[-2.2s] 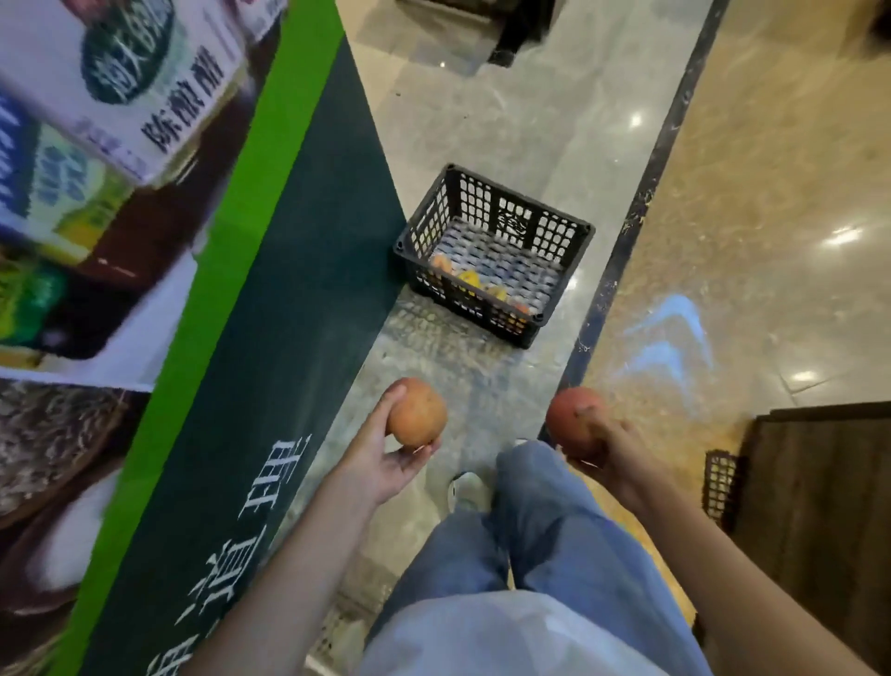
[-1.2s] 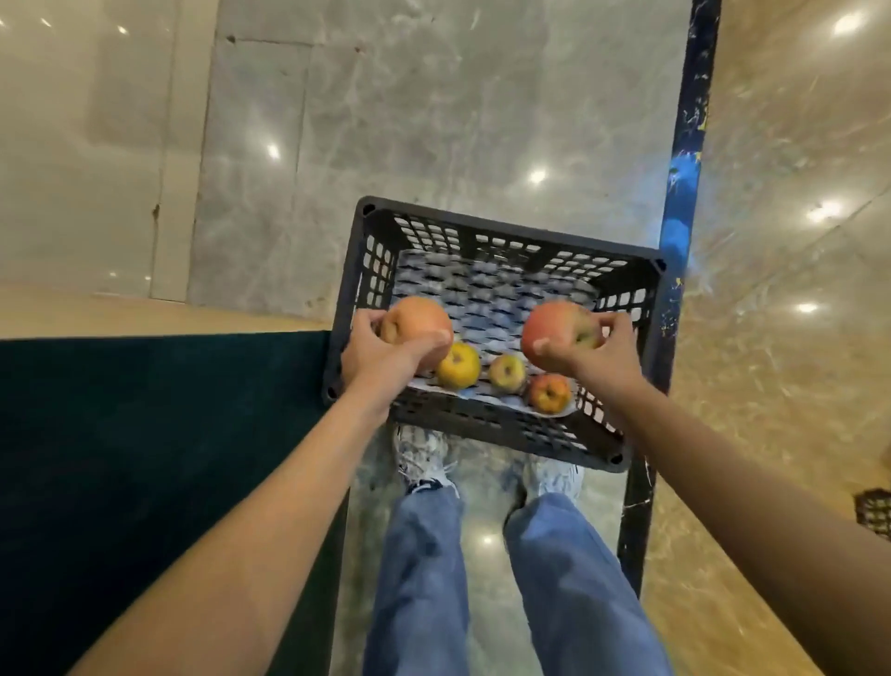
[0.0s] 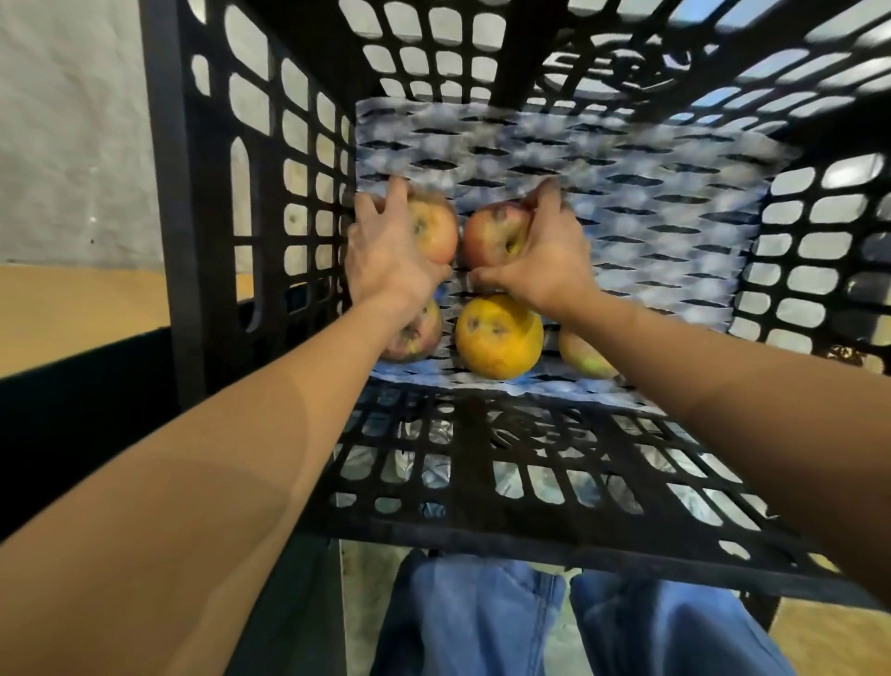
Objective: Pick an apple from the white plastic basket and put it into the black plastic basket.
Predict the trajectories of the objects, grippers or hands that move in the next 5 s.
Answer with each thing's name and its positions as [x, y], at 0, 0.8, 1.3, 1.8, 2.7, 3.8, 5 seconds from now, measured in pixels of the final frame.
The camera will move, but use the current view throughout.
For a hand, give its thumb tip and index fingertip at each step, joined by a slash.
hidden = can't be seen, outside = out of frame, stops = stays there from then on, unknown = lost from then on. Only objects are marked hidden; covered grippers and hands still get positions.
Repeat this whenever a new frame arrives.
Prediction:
orange-red apple: [426, 230] [416, 244] [417, 268] [417, 268] hidden hidden hidden
dark red apple: [498, 237] [497, 252] [508, 268] [508, 268] [508, 268] hidden hidden
left hand: [447, 260]/[404, 185] [433, 294]/[392, 207] outside/[434, 536] unknown
right hand: [467, 274]/[532, 189] [478, 281]/[534, 194] outside/[880, 494] unknown

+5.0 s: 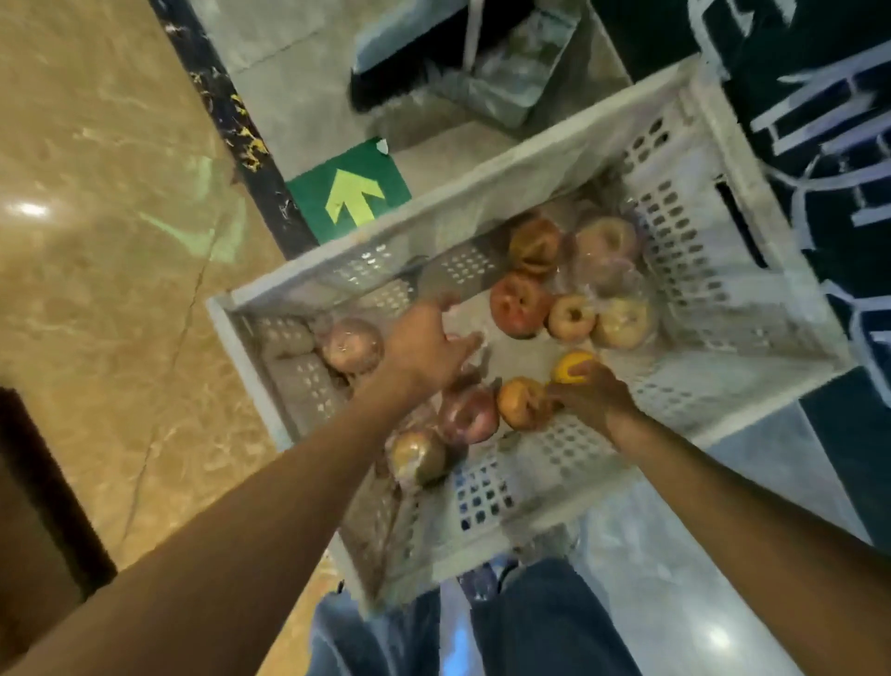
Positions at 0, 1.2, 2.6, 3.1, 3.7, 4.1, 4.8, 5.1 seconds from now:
large red apple: [519, 304] [508, 295] [104, 653] hidden outside [49, 665] outside outside
orange apple with sticker: [523, 403] [550, 390] [587, 480] [574, 543] outside hidden outside outside
left hand: [479, 330]/[459, 297] [528, 333]/[492, 267] unknown
right hand: [542, 388]/[553, 384] [530, 415]/[556, 366] [508, 530]/[623, 391] [466, 615]/[618, 428] unknown

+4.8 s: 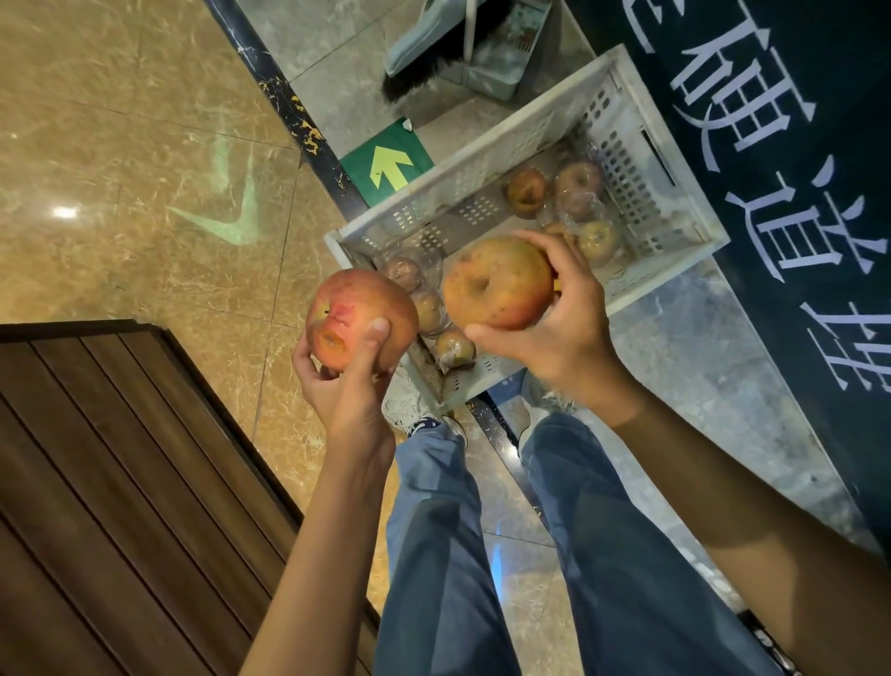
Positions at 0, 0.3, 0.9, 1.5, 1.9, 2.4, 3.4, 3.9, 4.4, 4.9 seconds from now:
large red apple: [362, 322] [360, 327] [322, 325] [224, 362] [444, 592] outside outside outside outside outside
orange apple with sticker: [498, 287] [523, 273] [465, 292] [551, 305] outside outside outside outside outside outside
left hand: [378, 322]/[325, 320] [381, 322]/[323, 318] [336, 322]/[300, 316] [302, 379]/[155, 306] [508, 572]/[331, 464] outside/[860, 460] outside outside outside outside
right hand: [465, 332]/[501, 236] [552, 247]/[508, 262] [489, 262]/[443, 297] [522, 314]/[566, 238] outside outside outside outside outside outside

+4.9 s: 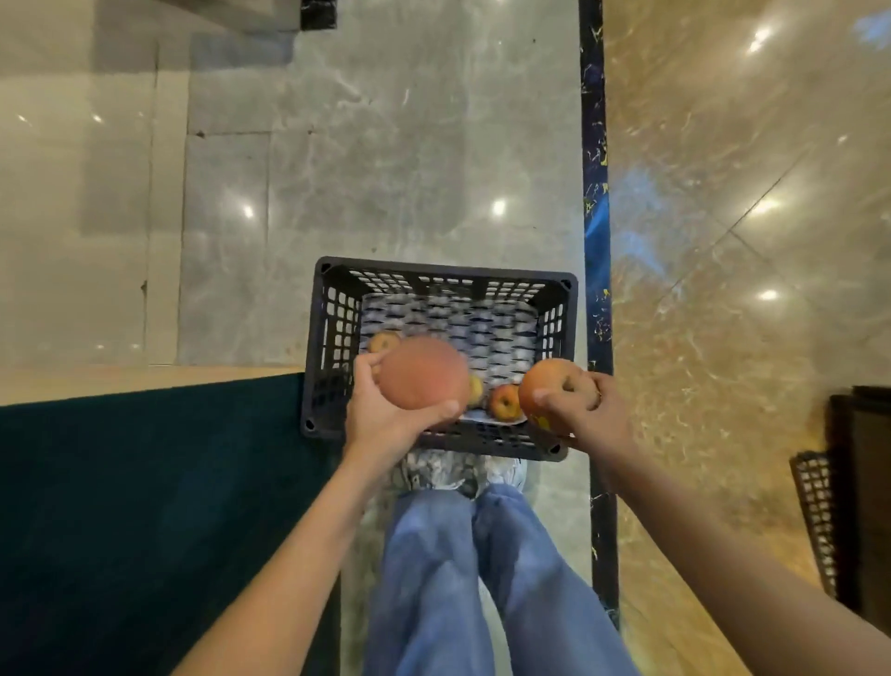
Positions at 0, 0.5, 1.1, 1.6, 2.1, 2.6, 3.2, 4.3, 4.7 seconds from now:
large red apple: [423, 376] [464, 340] [473, 351] [469, 354] [465, 357] [465, 357] [465, 357] hidden hidden
orange apple with sticker: [555, 393] [509, 354] [511, 363] [511, 365] [508, 364] [513, 373] [513, 373] hidden hidden
left hand: [463, 408]/[398, 352] [474, 362]/[455, 315] [481, 370]/[457, 324] [482, 368]/[451, 333] [473, 372]/[453, 338] [446, 424]/[421, 386] outside/[593, 566] outside outside
right hand: [531, 392]/[570, 373] [491, 353]/[526, 345] [493, 369]/[527, 351] [495, 365]/[528, 355] [493, 372]/[523, 359] [514, 417]/[533, 406] outside outside outside

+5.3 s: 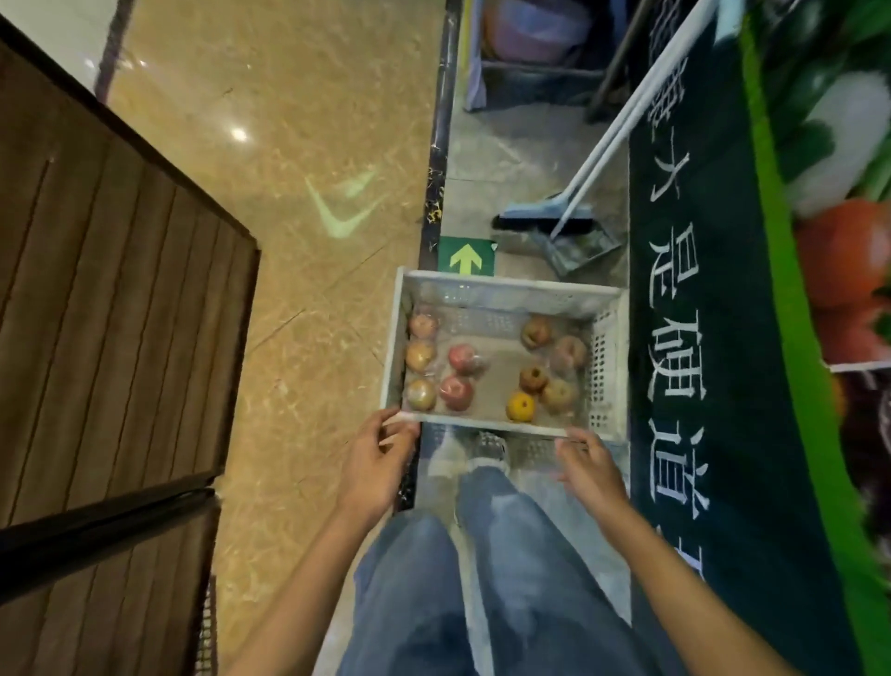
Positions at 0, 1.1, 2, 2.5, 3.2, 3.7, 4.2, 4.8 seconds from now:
yellow apple: [521, 407] [524, 406] [490, 369] [455, 352] [461, 346] [460, 356] [457, 355] [464, 362]
plastic-wrapped yellow-green apple: [560, 396] [559, 390] [545, 381] [537, 354] [548, 371] [536, 367] [542, 370] [540, 381]
left hand: [410, 422]/[400, 404] [531, 409]/[518, 396] [494, 369]/[479, 365] [453, 352]/[448, 354] [458, 344]/[451, 349] [457, 347]/[450, 361] [444, 339]/[477, 369] [454, 348]/[477, 368]
right hand: [556, 439]/[558, 433] [541, 397]/[571, 378] [527, 387]/[555, 374] [546, 349]/[504, 343] [540, 358]/[518, 355] [512, 388]/[544, 346] [517, 388]/[555, 351] [515, 399]/[552, 363]

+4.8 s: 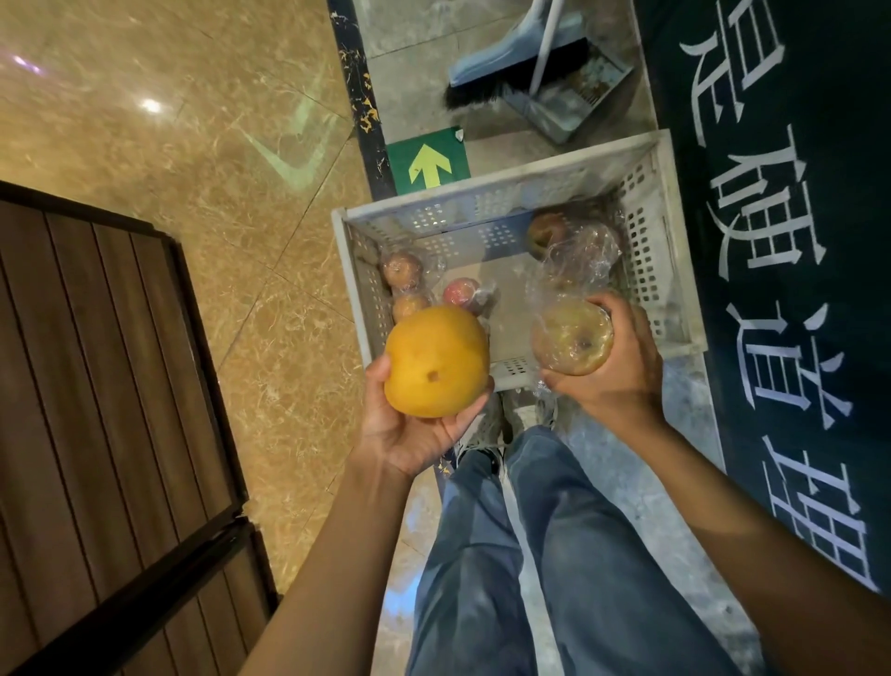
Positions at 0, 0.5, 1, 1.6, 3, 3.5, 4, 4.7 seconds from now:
yellow apple: [436, 361] [452, 350] [451, 359] [433, 365] [420, 332] [422, 304] [419, 310] [433, 310]
plastic-wrapped yellow-green apple: [572, 336] [574, 345] [560, 355] [561, 354] [519, 281] [458, 246] [445, 253] [452, 252]
left hand: [398, 361]/[468, 343] [483, 371]/[417, 299] [475, 389]/[427, 318] [456, 389]/[421, 351] [414, 315]/[433, 341] [417, 291]/[436, 309] [415, 298]/[432, 318] [426, 297]/[445, 318]
right hand: [540, 373]/[584, 298] [539, 382]/[584, 307] [526, 389]/[573, 316] [529, 387]/[576, 315] [500, 314]/[527, 263] [445, 254]/[473, 224] [438, 266]/[461, 227] [539, 301]/[571, 280]

